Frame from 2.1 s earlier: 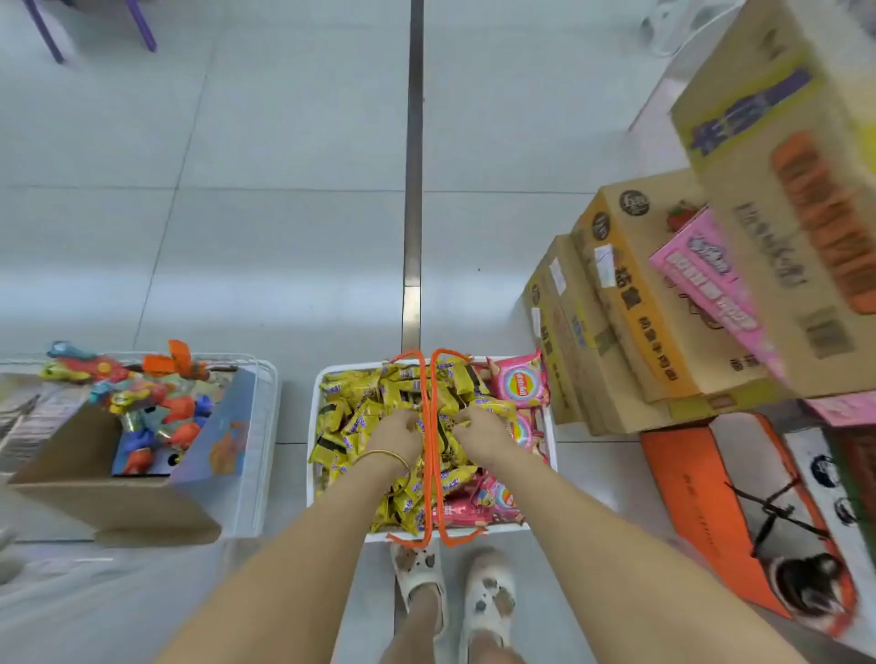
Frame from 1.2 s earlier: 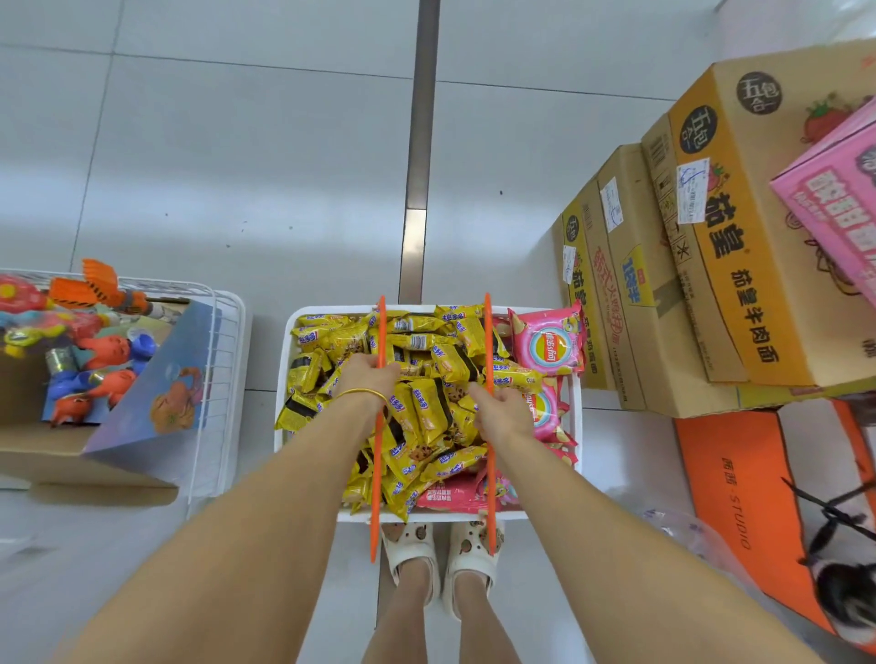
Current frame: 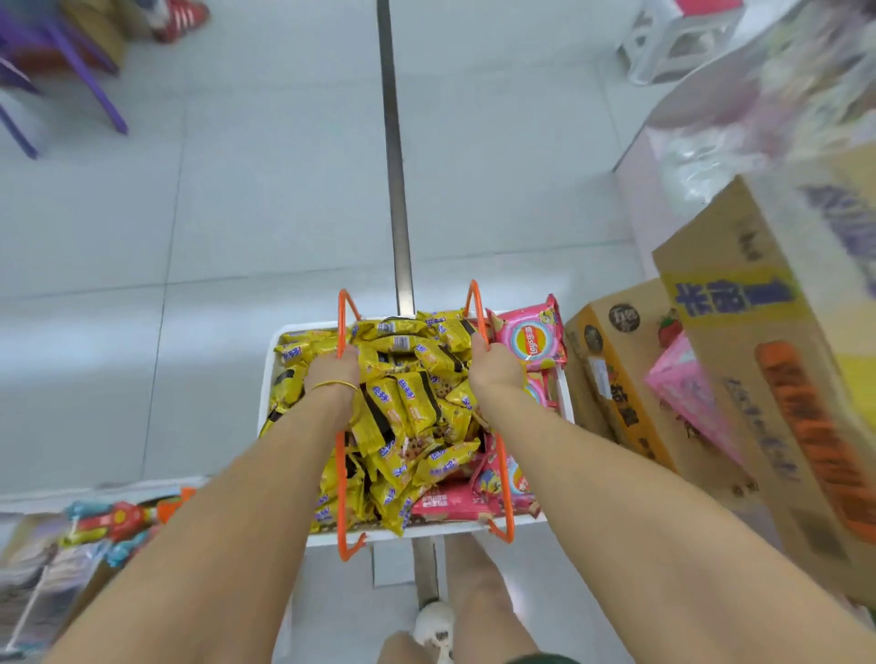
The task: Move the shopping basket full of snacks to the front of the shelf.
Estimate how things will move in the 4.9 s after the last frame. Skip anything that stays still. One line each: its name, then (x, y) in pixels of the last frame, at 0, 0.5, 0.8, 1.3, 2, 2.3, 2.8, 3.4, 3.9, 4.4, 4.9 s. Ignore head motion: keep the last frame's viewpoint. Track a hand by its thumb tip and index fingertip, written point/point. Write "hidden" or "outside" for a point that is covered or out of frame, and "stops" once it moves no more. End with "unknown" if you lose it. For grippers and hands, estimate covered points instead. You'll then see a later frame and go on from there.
white shopping basket with orange handles: (415, 427) (460, 97) outside outside outside outside outside outside outside outside outside
left hand: (349, 343)/(354, 364) outside/(409, 22) outside outside outside outside outside outside outside outside outside
right hand: (481, 332)/(479, 358) outside/(538, 43) outside outside outside outside outside outside outside outside outside

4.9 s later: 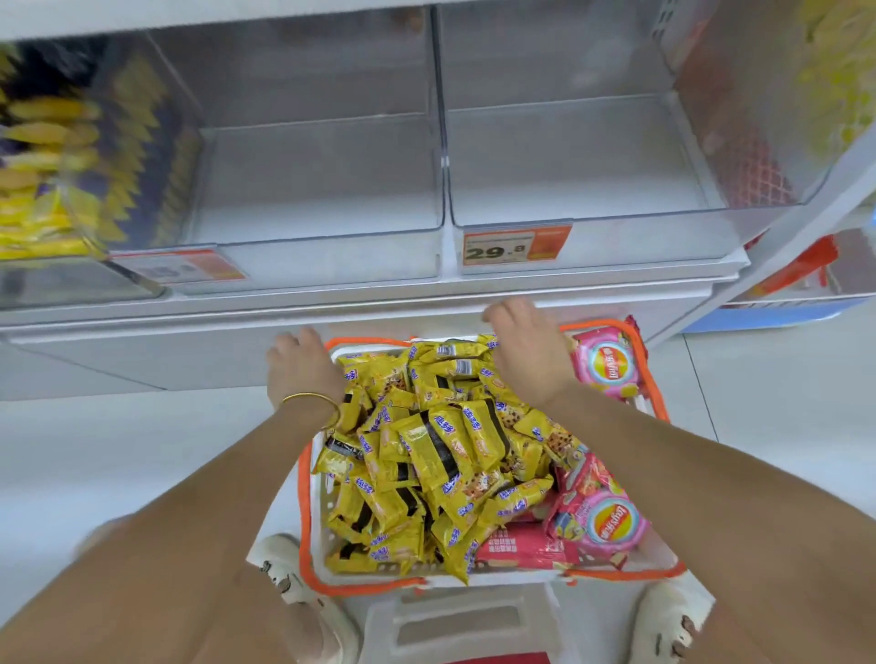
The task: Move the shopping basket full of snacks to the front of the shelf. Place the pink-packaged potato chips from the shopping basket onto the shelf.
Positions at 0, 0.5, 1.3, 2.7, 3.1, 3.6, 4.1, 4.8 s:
pink Lay's chip bag: (606, 361) (606, 361) (606, 361) (606, 361) (601, 358) (616, 362) (679, 377) (665, 360)
clear plastic bin with 25.8 price tag: (294, 157) (294, 157) (279, 172) (313, 200) stops
clear plastic bin with 29.8 price tag: (609, 130) (609, 130) (623, 155) (621, 212) stops
left hand: (324, 366)/(309, 342) (366, 283)/(364, 250) (306, 244)/(347, 224) (484, 377)/(499, 369) (508, 382)/(521, 377) (602, 371)/(618, 366) (634, 368)/(619, 312) (622, 378)/(604, 316)
right hand: (512, 344)/(491, 318) (434, 317)/(416, 299) (497, 221)/(479, 209) (631, 348)/(621, 341) (622, 338)/(635, 355) (641, 333)/(644, 351) (692, 326)/(694, 325) (743, 306)/(729, 332)

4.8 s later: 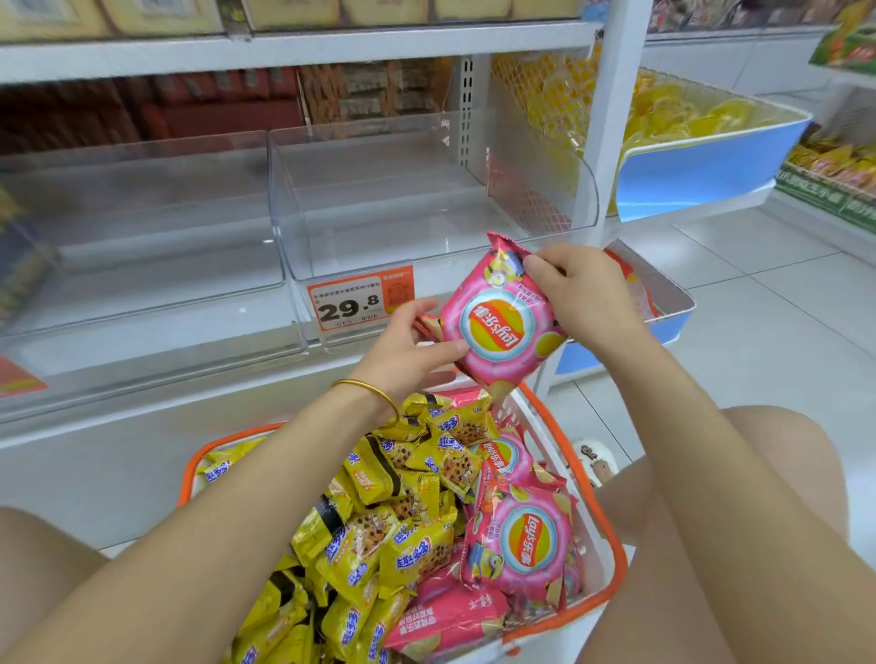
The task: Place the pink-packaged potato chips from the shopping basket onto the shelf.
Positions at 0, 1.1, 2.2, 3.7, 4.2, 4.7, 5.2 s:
pink Lay's chip bag: (498, 320) (358, 206) (329, 176) stops
pink Lay's chip bag: (504, 456) (504, 456) (504, 456) (518, 415) (493, 368) (406, 189) (361, 221)
left hand: (469, 346)/(444, 305) (308, 230)/(277, 163) (358, 357)/(386, 333) (465, 406)/(475, 373) (498, 362)/(490, 316) (384, 160)/(346, 143) (306, 218)/(301, 172)
right hand: (528, 249)/(536, 283) (348, 206)/(369, 204) (418, 276)/(411, 270) (497, 402)/(524, 362) (487, 364)/(472, 295) (391, 182)/(400, 179) (339, 215)/(370, 194)

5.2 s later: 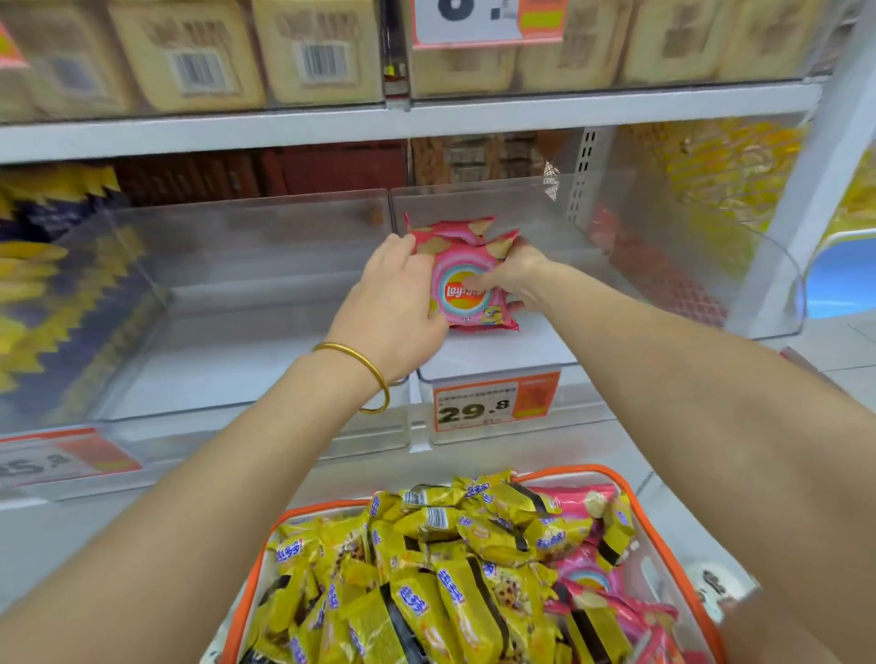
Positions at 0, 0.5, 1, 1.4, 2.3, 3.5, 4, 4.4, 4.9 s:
pink Lay's chip bag: (468, 283) (462, 283) (460, 268) stops
pink Lay's chip bag: (660, 643) (660, 643) (660, 643) outside (654, 342) (468, 309) stops
yellow cookie packet: (616, 528) (616, 528) (616, 528) (616, 528) (616, 528) (616, 528) (616, 528) (608, 535) (554, 537)
left hand: (432, 297)/(429, 244) (436, 297)/(435, 250) (565, 546)/(576, 536) (584, 559)/(593, 546) (609, 329)/(551, 321) (428, 336)/(428, 290) (537, 548)/(547, 539) (527, 537)/(536, 530) (542, 536)/(528, 473)
right hand: (452, 282)/(484, 258) (468, 290)/(501, 264) (617, 532)/(624, 528) outside/(613, 612) (710, 345)/(611, 349) (478, 318)/(477, 231) (628, 542)/(602, 507) (622, 545)/(600, 516) (551, 516)/(555, 520)

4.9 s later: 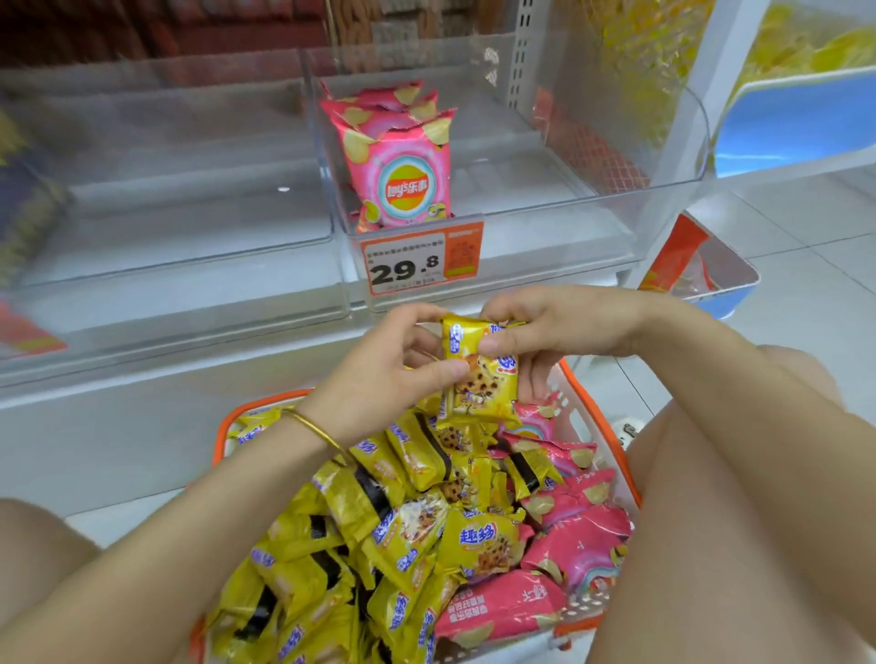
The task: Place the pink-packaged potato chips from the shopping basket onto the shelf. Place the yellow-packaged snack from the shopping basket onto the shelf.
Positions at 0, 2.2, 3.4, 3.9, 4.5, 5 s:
yellow cookie packet: (479, 370) (96, 206) (89, 180) stops
yellow cookie packet: hidden hidden (342, 470) (347, 443) (75, 152) (75, 201)
left hand: (468, 368)/(455, 318) (43, 286)/(64, 310) (244, 429)/(252, 421) (294, 422)/(294, 380) outside (85, 286)/(78, 302)
right hand: (475, 350)/(481, 356) (70, 167)/(63, 148) (307, 467)/(317, 421) (347, 440)/(306, 412) (55, 189)/(84, 175) (71, 204)/(63, 174)

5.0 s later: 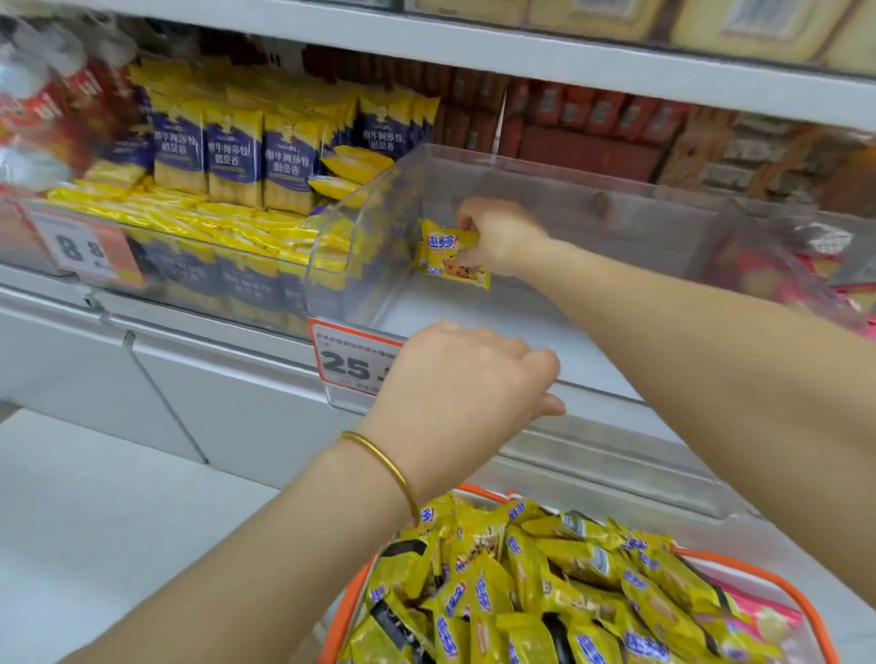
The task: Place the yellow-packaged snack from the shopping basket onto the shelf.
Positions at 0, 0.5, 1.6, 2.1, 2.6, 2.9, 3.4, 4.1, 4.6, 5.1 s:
yellow cookie packet: (453, 255) (441, 254) (439, 240) (439, 240) (439, 240) (439, 240) (439, 240) (439, 240) (439, 240) hidden
yellow cookie packet: hidden hidden (589, 661) (679, 598) (478, 276) (438, 261) stops
yellow cookie packet: (538, 641) (538, 641) (538, 641) (538, 641) (538, 641) (538, 641) (538, 641) (565, 613) (594, 537) (484, 266)
left hand: (556, 390)/(510, 386) (550, 397)/(516, 388) (586, 548)/(561, 536) (655, 539)/(662, 536) (494, 316)/(451, 358) (487, 320)/(442, 369) (502, 326)/(485, 326) (556, 545)/(594, 532) (606, 489)/(593, 501) (488, 326)/(441, 366)
right hand: (460, 261)/(463, 234) (458, 233)/(462, 216) outside/(581, 608) (677, 594)/(675, 526) (470, 274)/(477, 244) (452, 259)/(456, 232) (513, 237)/(509, 213) outside/(553, 565) (679, 516)/(595, 507) (487, 267)/(492, 244)

